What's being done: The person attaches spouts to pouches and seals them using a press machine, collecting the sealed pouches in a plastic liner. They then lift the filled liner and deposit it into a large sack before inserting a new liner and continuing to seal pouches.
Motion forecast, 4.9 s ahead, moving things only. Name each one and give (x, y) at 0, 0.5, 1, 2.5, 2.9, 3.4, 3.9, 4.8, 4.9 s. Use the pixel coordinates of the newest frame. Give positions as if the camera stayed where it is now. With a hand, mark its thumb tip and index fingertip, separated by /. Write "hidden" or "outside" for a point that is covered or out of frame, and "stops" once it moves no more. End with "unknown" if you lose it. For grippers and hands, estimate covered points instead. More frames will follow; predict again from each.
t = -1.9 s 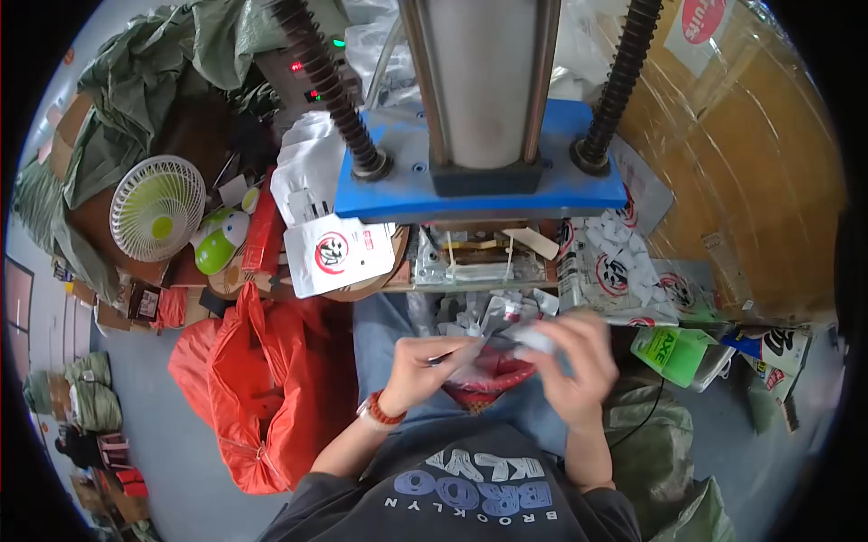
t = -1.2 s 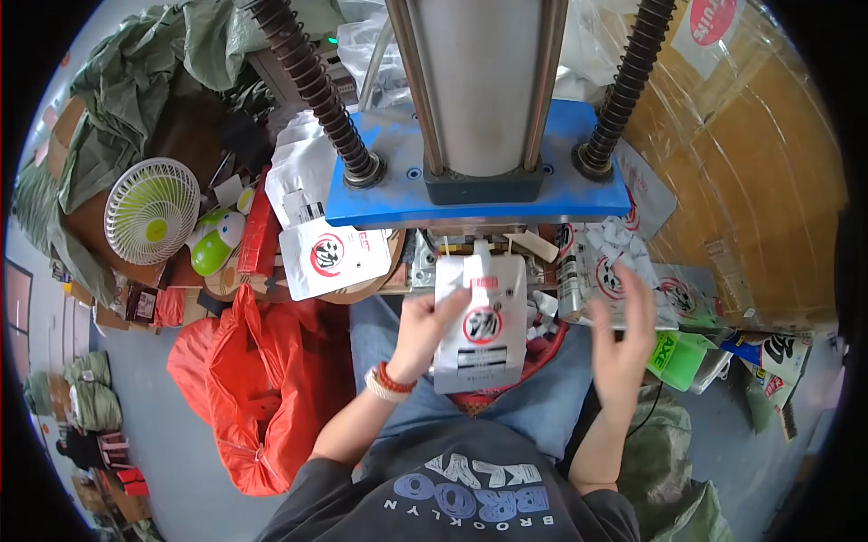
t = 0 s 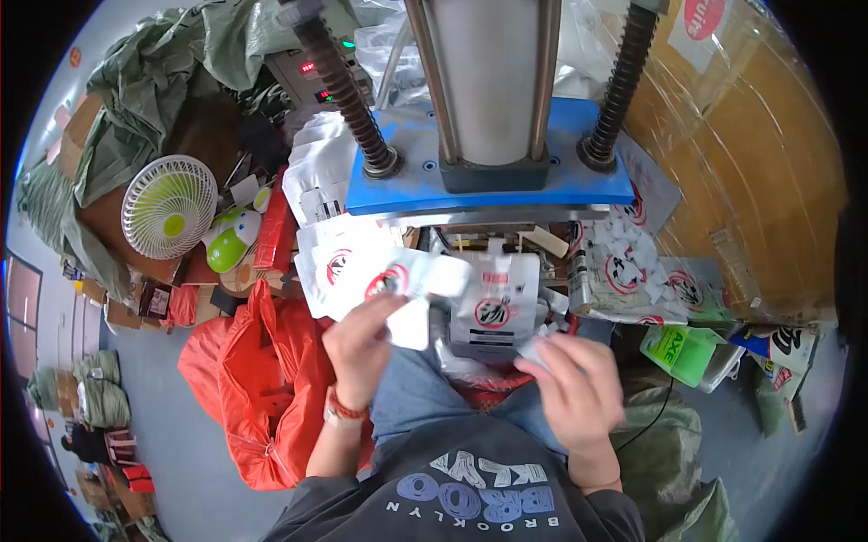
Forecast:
silver pouch with red logo: (393, 287) (494, 332) (489, 296) hidden hidden hidden hidden hidden hidden
silver pouch with red logo: (339, 263) (339, 263) (345, 254) (490, 294) (490, 294) hidden hidden hidden hidden
silver pouch with red logo: hidden hidden hidden (351, 254) (415, 308) (493, 321) (493, 298) hidden hidden
silver pouch with red logo: hidden hidden hidden hidden (346, 251) (346, 251) (342, 250) (496, 337) (493, 339)
white plastic spout: (533, 351) (507, 276) hidden hidden hidden hidden hidden hidden hidden
white plastic spout: hidden hidden hidden (600, 302) (511, 346) (500, 257) hidden hidden hidden
white plastic spout: hidden hidden hidden hidden hidden hidden (614, 295) (514, 316) (507, 281)
left hand: (380, 323)/(398, 302) (485, 316)/(487, 323) (430, 275)/(371, 237) (396, 287)/(365, 246) (403, 341)/(427, 326) (488, 305)/(493, 311) (405, 283)/(367, 243) (485, 358)/(491, 353) (488, 341)/(491, 344)
right hand: (529, 362)/(541, 344) (533, 336)/(557, 280) (607, 303)/(606, 296) (601, 310)/(604, 299) (506, 359)/(520, 333) (586, 338)/(607, 296) (612, 304)/(608, 296) (519, 361)/(526, 323) (561, 358)/(586, 309)

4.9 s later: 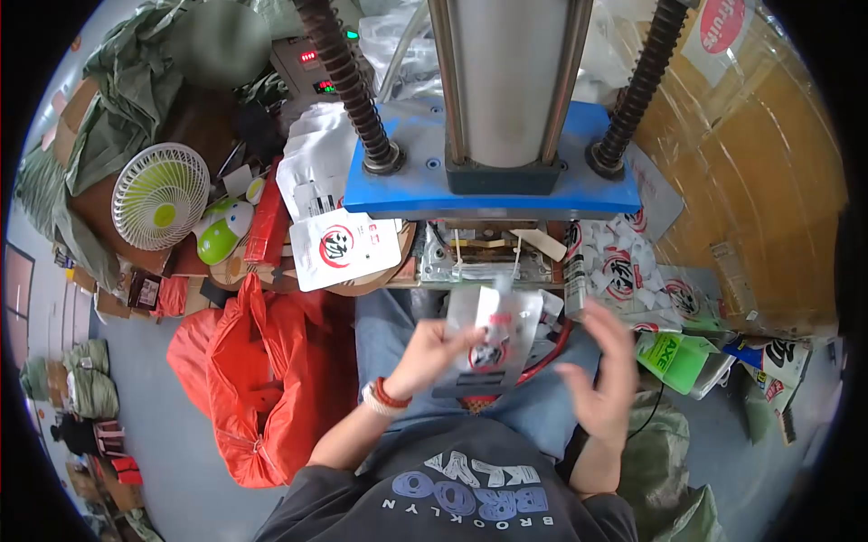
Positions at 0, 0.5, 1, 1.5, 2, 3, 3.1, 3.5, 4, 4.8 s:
silver pouch with red logo: hidden hidden (584, 402) (531, 438) (529, 445) (496, 451) (505, 433) (498, 465) (440, 420) (338, 425)
silver pouch with red logo: (488, 341) (485, 302) (506, 343) stops
white plastic spout: hidden hidden (614, 378) (580, 376) (579, 392) (542, 394) (546, 386) (550, 396) (480, 373) (315, 381)
white plastic spout: (503, 283) hidden hidden hidden (513, 300) stops
left hand: (483, 344)/(486, 347) (477, 275)/(483, 268) (474, 391)/(476, 372) (531, 405)/(546, 396) (531, 411)/(546, 401) (492, 400)/(510, 391) (469, 365)/(516, 383) (481, 409)/(504, 424) (474, 395)/(495, 416) (330, 359)/(379, 394)
right hand: (559, 365)/(587, 317) (561, 369)/(573, 345) (603, 405)/(611, 392) (600, 418)/(591, 402) (600, 440)/(592, 420) (572, 431)/(571, 422) (576, 426)/(573, 419) (585, 419)/(572, 423) outside/(482, 500) (635, 460)/(610, 448)

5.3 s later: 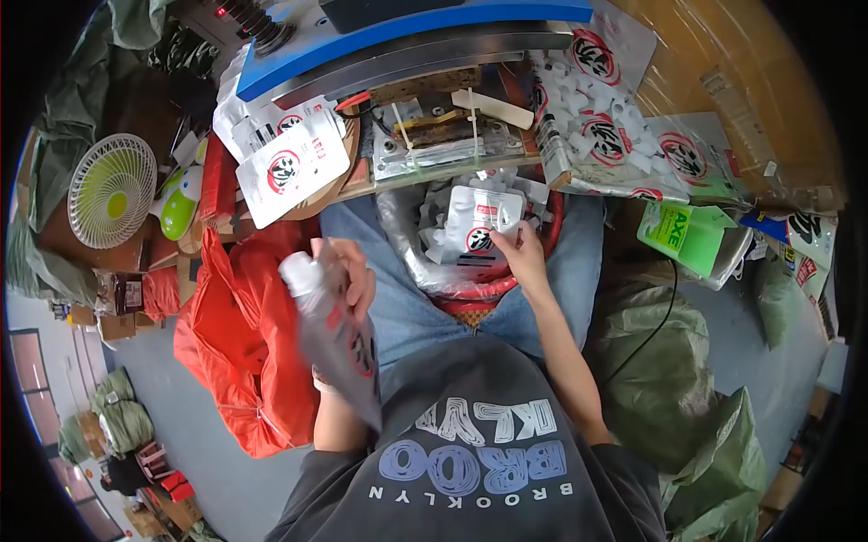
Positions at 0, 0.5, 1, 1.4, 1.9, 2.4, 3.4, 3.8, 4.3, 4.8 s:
silver pouch with red logo: (342, 346) (431, 336) (328, 339) (341, 334) (466, 221) hidden hidden hidden hidden hidden
silver pouch with red logo: (481, 228) (489, 267) (323, 347) (327, 343) hidden hidden hidden hidden hidden hidden
pair of silver spouted pouches: hidden hidden (489, 231) (472, 275) (491, 231) hidden hidden hidden hidden hidden
silver pouch with red logo: (292, 168) (292, 168) (292, 168) (292, 168) (292, 168) (292, 168) (299, 187) (313, 204) (354, 230) (359, 217)
white plastic spout: (300, 274) (417, 269) (281, 271) (299, 257) hidden hidden hidden hidden hidden hidden
white plastic spout: hidden hidden hidden hidden hidden hidden hidden (612, 132) (533, 252) (449, 244)
left hand: (293, 256)/(350, 248) (381, 253)/(409, 250) (299, 279)/(339, 255) (313, 270)/(351, 257) (476, 263)/(454, 221) (474, 250)/(459, 216) (315, 206)/(313, 186) (301, 249)/(305, 211) (347, 277)/(359, 247) (360, 269)/(369, 235)
right hand: (496, 234)/(505, 225) (515, 281)/(514, 268) (486, 248)/(497, 232) (522, 259)/(509, 240) (493, 266)/(512, 230) (474, 241)/(473, 219) (578, 139)/(561, 101) (608, 146)/(616, 116) (533, 277)/(556, 246) (484, 276)/(456, 248)

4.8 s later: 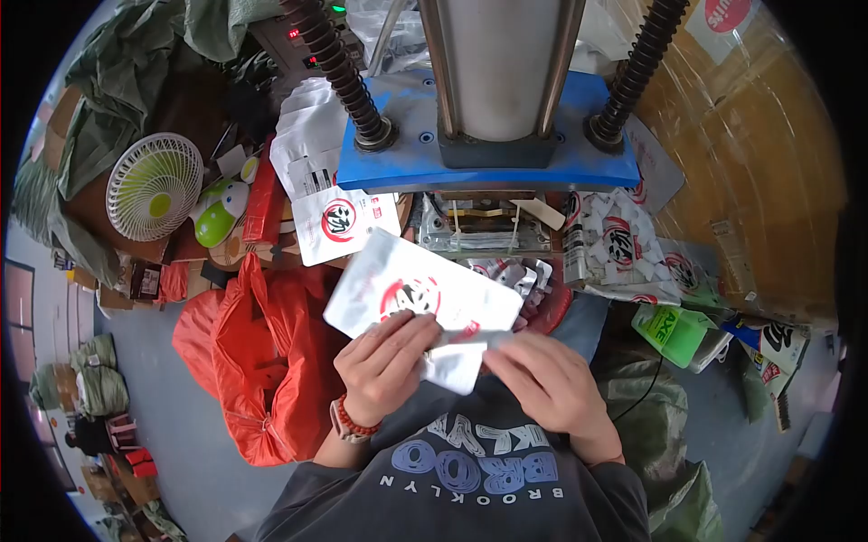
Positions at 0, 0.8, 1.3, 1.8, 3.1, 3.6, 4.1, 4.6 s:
silver pouch with red logo: (420, 304) (485, 272) (487, 266) (487, 266) hidden hidden hidden hidden
clear plastic liner of pouches: (509, 287) (509, 287) (483, 316) (482, 320) (514, 325) (482, 319) (491, 321) (488, 310)
left hand: (414, 343)/(430, 323) (453, 243)/(465, 255) (404, 303)/(401, 286) (415, 294)/(404, 291) (536, 361)/(529, 355) (499, 390)/(509, 380) (504, 310)/(498, 296) (497, 339)/(500, 328)
right hand: (512, 371)/(500, 354) (560, 314)/(561, 301) (559, 275)/(568, 264) (571, 289)/(572, 285) (572, 396)/(566, 397) (459, 350)/(461, 358) (513, 321)/(507, 305) (520, 355)/(512, 352)

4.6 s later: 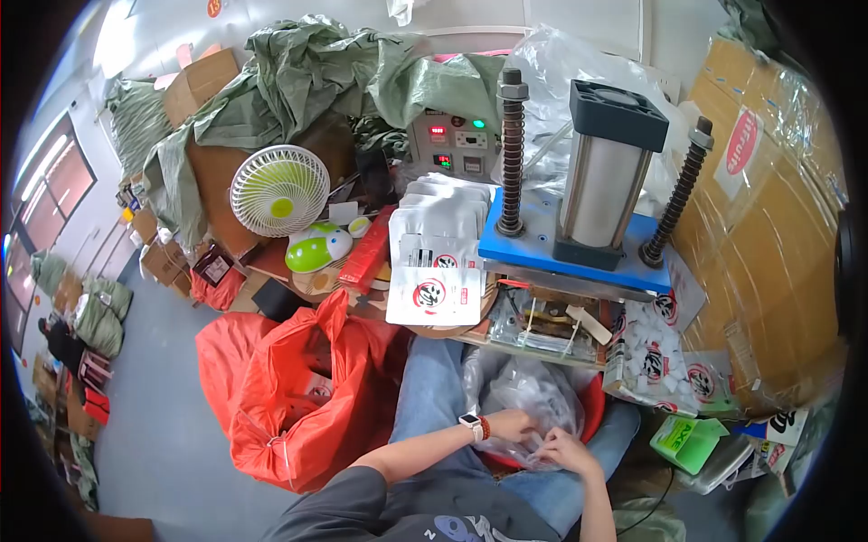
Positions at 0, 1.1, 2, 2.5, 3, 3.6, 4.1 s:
clear plastic liner of pouches: (529, 406) (527, 404) (533, 404) (534, 404) (531, 405) (545, 441) (567, 435)
left hand: (527, 437)/(532, 429) (528, 404)/(518, 403) (537, 410)/(538, 404) (540, 402)/(543, 410) (528, 398)/(525, 398) (520, 391)/(523, 373) (529, 331)/(531, 310)
right hand: (546, 453)/(539, 450) (540, 416)/(535, 414) (546, 407)/(541, 394) (542, 418)/(541, 413) (537, 434)/(537, 427) (508, 502)/(511, 502) (557, 438)/(555, 456)

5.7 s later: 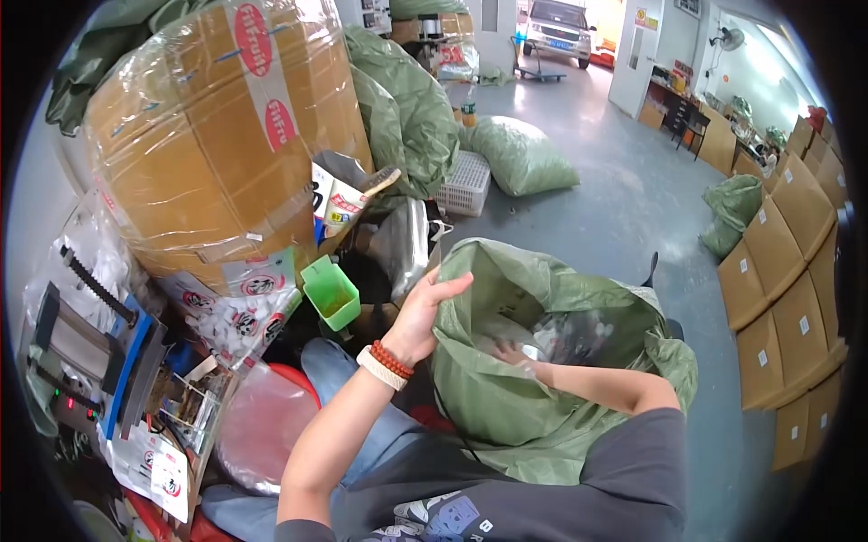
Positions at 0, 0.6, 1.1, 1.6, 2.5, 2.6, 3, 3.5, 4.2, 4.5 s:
empty clear plastic liner: (264, 427) (264, 427) (264, 427) (264, 427) (264, 427) (264, 427) (264, 427) (238, 463) (275, 454) (274, 449)
large green woven sack: (556, 359) (560, 356) (315, 388) stops
left hand: (466, 278)/(475, 262) (511, 293)/(512, 265) (142, 319)/(220, 276) unknown
right hand: (493, 373)/(479, 360) (587, 237)/(590, 224) (517, 186)/(506, 162) (302, 413)/(280, 402) (293, 375)/(287, 359) (289, 377)/(283, 363) (288, 377)/(286, 367) (242, 459)/(236, 452) (316, 505)/(312, 505) (328, 472)/(327, 465)

